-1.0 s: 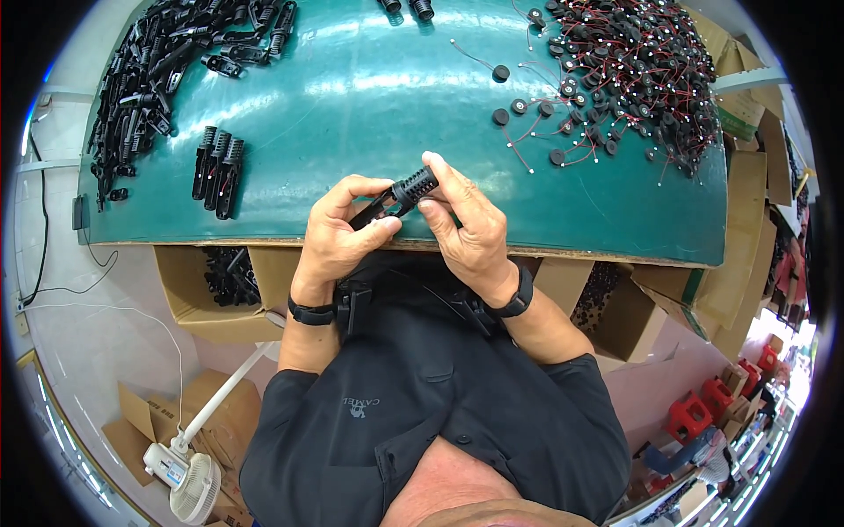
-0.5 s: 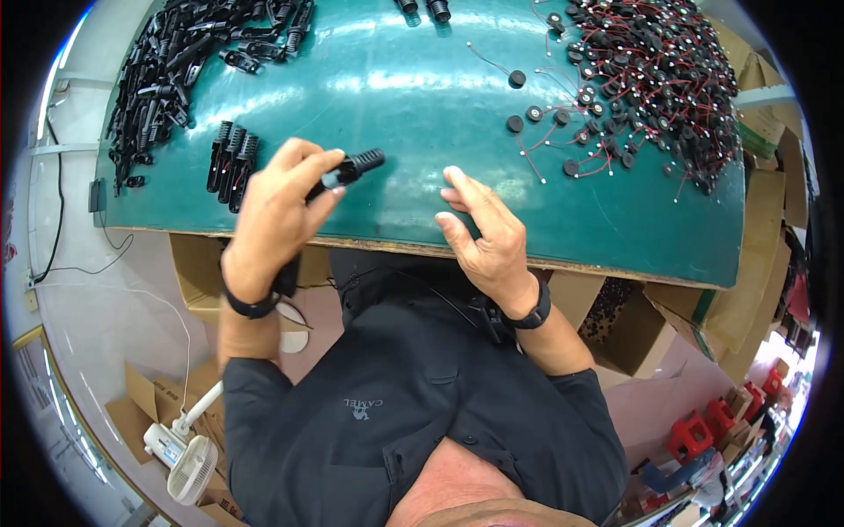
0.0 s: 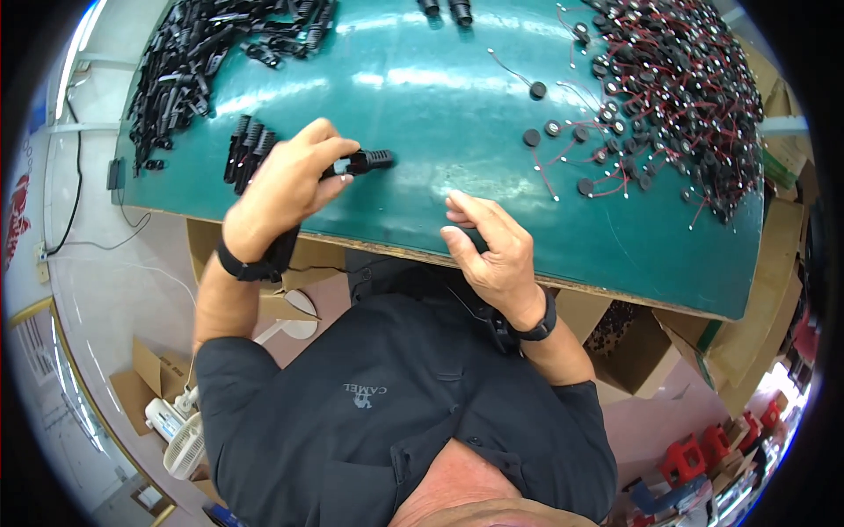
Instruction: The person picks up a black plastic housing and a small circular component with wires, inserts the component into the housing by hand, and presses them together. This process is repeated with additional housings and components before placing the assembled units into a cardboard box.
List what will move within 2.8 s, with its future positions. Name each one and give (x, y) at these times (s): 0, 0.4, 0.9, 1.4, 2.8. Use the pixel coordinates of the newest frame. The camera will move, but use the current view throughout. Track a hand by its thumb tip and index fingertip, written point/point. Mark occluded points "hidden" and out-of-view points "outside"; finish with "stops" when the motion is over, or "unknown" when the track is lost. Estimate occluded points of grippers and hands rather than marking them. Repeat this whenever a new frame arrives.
black ribbed plastic housing: (352, 163) (227, 144) (199, 148) stops
black ribbed plastic housing: (320, 24) (320, 24) (324, 17) (374, 188) (367, 203)
round black component with red wires: (531, 137) (531, 137) (531, 137) (531, 137) (422, 193)
left hand: (343, 179)/(352, 158) (282, 168)/(257, 146) (287, 162)/(253, 143) (387, 198)/(384, 157) (405, 215)/(374, 183)
right hand: (449, 231)/(454, 193) (389, 224)/(381, 188) (333, 49)/(322, 33) (401, 204)/(384, 182) (418, 222)/(423, 171)

